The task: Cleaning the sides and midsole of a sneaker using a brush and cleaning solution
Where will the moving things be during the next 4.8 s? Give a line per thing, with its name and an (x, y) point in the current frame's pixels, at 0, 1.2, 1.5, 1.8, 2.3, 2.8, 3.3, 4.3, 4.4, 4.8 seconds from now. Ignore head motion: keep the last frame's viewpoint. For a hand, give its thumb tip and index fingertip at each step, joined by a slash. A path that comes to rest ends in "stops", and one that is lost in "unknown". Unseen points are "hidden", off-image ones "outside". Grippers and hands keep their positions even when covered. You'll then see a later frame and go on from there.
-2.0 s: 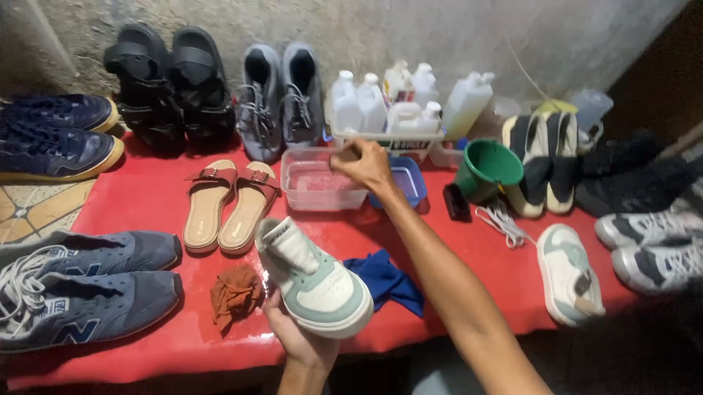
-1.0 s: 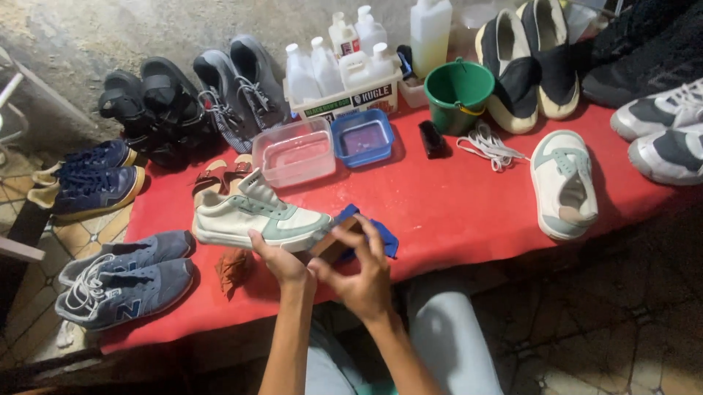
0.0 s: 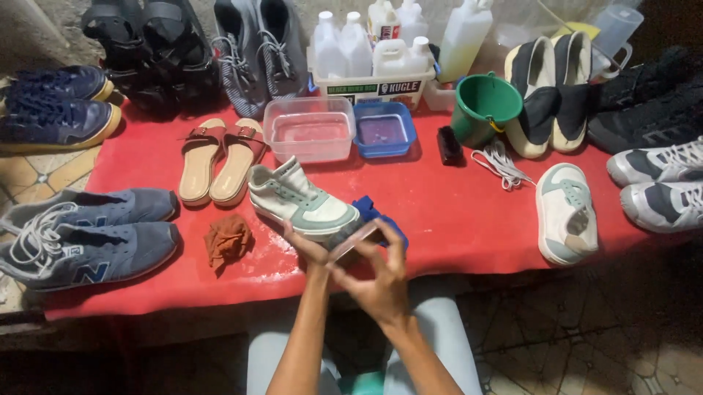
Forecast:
white and mint green sneaker: (301, 202) (302, 205) (300, 204) (301, 204) (303, 205) (309, 202) (309, 202) (305, 205) (302, 207) (304, 221)
wooden scrub brush: (354, 237) (362, 236) (364, 229) (372, 224) (363, 238) (375, 238) (366, 236) (366, 226) (358, 237) (345, 256)
left hand: (284, 215)/(285, 197) (290, 215)/(289, 200) (293, 212)/(288, 200) (292, 215)/(287, 203) (294, 217)/(292, 202) (296, 209)/(287, 202) (290, 210)/(301, 196) (281, 213)/(305, 196) (281, 220)/(304, 201) (281, 219)/(315, 201)
right hand: (331, 266)/(354, 242) (345, 250)/(367, 225) (352, 234)/(368, 220) (357, 235)/(374, 212) (345, 254)/(364, 224) (359, 249)/(388, 227) (343, 262)/(366, 230) (352, 256)/(368, 219) (344, 266)/(359, 225) (331, 292)/(345, 245)

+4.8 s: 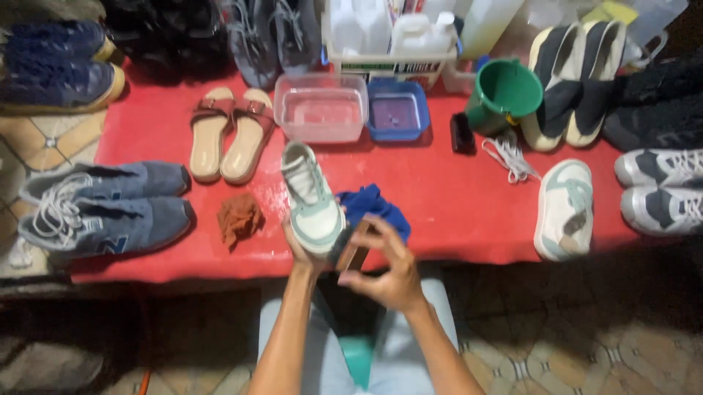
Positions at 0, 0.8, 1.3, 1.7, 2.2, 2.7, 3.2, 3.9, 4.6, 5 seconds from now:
white and mint green sneaker: (312, 201) (318, 190) (318, 190) (316, 191) (321, 191) (319, 186) (323, 200) (329, 202) (331, 196) (329, 204)
wooden scrub brush: (353, 248) (355, 236) (357, 229) (362, 239) (369, 236) (361, 253) (354, 245) (336, 250) (332, 273) (347, 235)
left hand: (291, 199)/(323, 180) (300, 199)/(326, 181) (298, 199)/(323, 179) (295, 204)/(320, 184) (299, 200)/(323, 182) (308, 199)/(323, 190) (298, 202)/(314, 209) (323, 223)/(332, 220) (334, 211)/(328, 195) (327, 225)/(335, 220)
right hand: (338, 280)/(353, 238) (338, 265)/(355, 228) (344, 257)/(362, 225) (348, 265)/(364, 234) (348, 259)/(368, 230) (340, 281)/(367, 254) (338, 271)/(361, 236) (328, 284)/(331, 247) (330, 296)/(326, 263) (341, 263)/(349, 228)

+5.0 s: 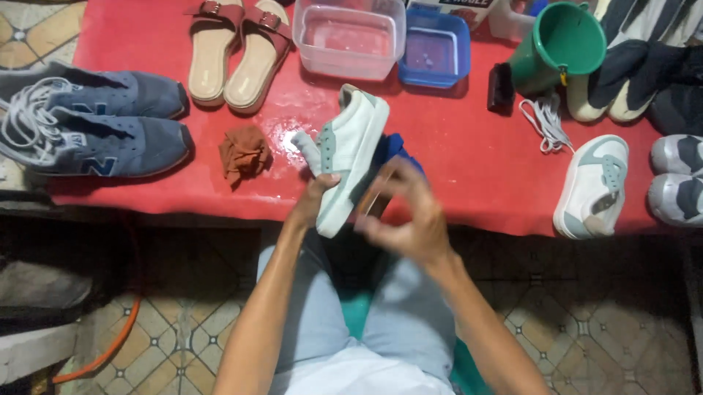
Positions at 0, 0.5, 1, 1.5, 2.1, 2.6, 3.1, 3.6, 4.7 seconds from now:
white and mint green sneaker: (347, 156) (352, 150) (346, 178) (337, 183) (342, 191) (343, 186) (339, 189) (341, 189) (343, 204)
wooden scrub brush: (373, 194) (355, 235) (370, 202) (392, 175) (401, 179) (407, 171) (368, 214) (386, 192) (402, 194)
left hand: (343, 179)/(351, 174) (350, 175)/(346, 153) (347, 198)/(350, 177) (329, 192)/(335, 199) (342, 206)/(344, 177) (339, 199)/(345, 176) (332, 194)/(338, 176) (337, 195)/(343, 179) (345, 218)/(349, 192)
right hand: (363, 224)/(378, 186) (348, 261)/(349, 227) (359, 237)/(365, 197) (375, 197)/(388, 166) (384, 203)/(398, 171) (382, 193)/(404, 162) (358, 243)/(361, 197) (366, 220)/(380, 180) (387, 226)/(398, 171)

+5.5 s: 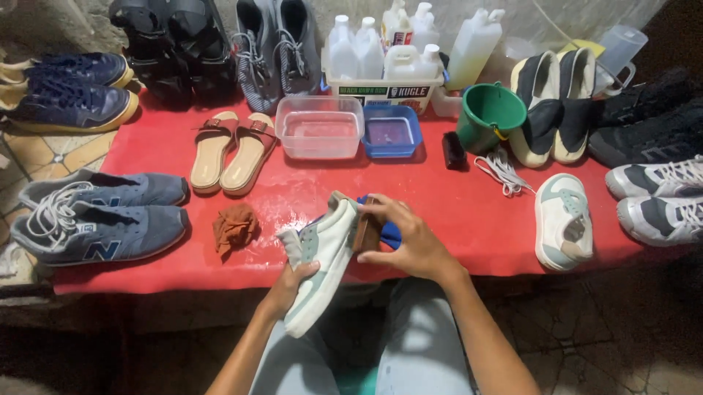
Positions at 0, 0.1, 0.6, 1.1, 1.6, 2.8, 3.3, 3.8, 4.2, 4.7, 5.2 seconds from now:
wooden scrub brush: (366, 230) (379, 207) (367, 230) (368, 220) (345, 252) (322, 114) (319, 118) (328, 102) (359, 124) (368, 199) (364, 196)
left hand: (322, 267)/(326, 248) (323, 266)/(326, 246) (321, 265)/(325, 248) (322, 260)/(326, 245) (311, 258)/(318, 248) (317, 264)/(321, 246) (316, 264)/(315, 254) (316, 263)/(323, 250) (312, 260)/(318, 241) (313, 253)/(322, 256) (316, 251)/(323, 248)
right hand: (358, 261)/(358, 208) (367, 234)/(376, 193) (359, 261)/(360, 208) (355, 248)/(361, 206) (339, 284)/(338, 230) (306, 112)/(330, 91) (305, 117)/(327, 93) (313, 112)/(332, 84) (345, 128)/(357, 114) (362, 219)/(364, 184) (356, 215)/(357, 188)

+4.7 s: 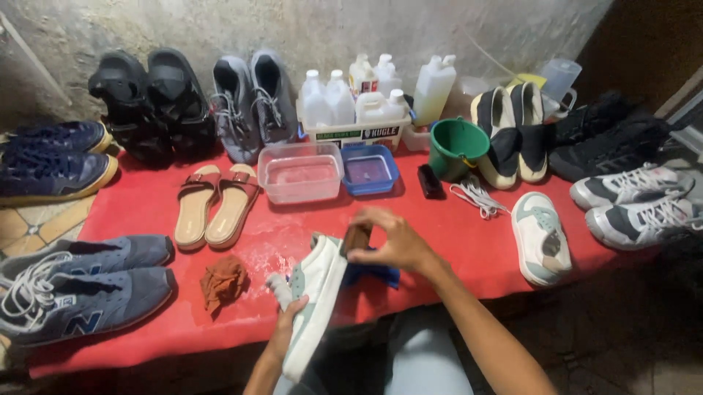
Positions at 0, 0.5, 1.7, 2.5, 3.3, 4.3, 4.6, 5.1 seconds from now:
wooden scrub brush: (356, 238) (352, 236) (342, 263) (341, 274) (353, 245) (354, 228) (352, 238) (346, 248)
left hand: (306, 298)/(316, 299) (309, 296)/(316, 291) (318, 289)/(317, 286) (325, 295)/(320, 289) (314, 297)/(317, 289) (318, 297)/(318, 286) (314, 298)/(316, 286) (315, 296)/(322, 286)
right hand: (352, 259)/(350, 224) (346, 255)/(344, 229) (336, 295)/(338, 258) (333, 307)/(336, 269) (350, 267)/(349, 235) (350, 242)/(346, 219) (352, 248)/(348, 223) (339, 277)/(338, 243)

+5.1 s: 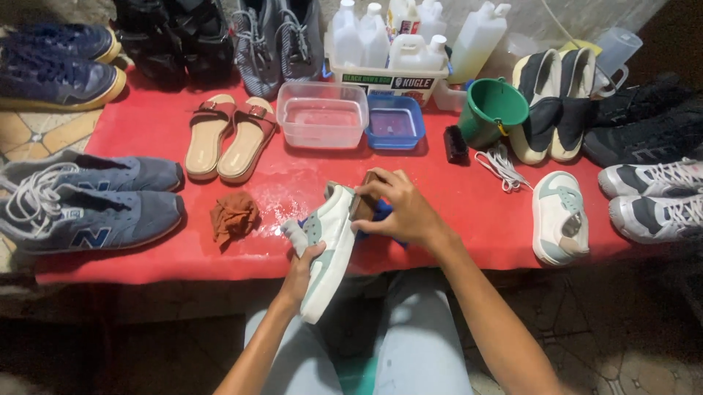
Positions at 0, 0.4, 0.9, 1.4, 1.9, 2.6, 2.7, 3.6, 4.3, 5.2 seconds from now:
white and mint green sneaker: (328, 247) (332, 245) (328, 232) (342, 243) (335, 243) (338, 208) (351, 196) (324, 208) (347, 202) (333, 202)
wooden scrub brush: (366, 201) (356, 241) (346, 309) (382, 212) (399, 200) (416, 186) (417, 187) (430, 193) (398, 212) (390, 203)
left hand: (328, 244)/(333, 236) (336, 245)/(330, 242) (327, 233)/(332, 246) (349, 242)/(337, 232) (335, 251)/(336, 240) (337, 224)/(329, 187) (337, 211)/(339, 178) (398, 180)/(389, 179) (345, 176)/(335, 202) (332, 200)/(329, 202)
right hand: (355, 229)/(359, 194) (346, 276)/(348, 235) (330, 348)/(333, 299) (368, 243)/(378, 201) (388, 225)/(396, 185) (425, 191)/(422, 170) (420, 194)/(425, 172) (417, 203)/(436, 184) (384, 249)/(401, 198) (369, 232)/(379, 203)

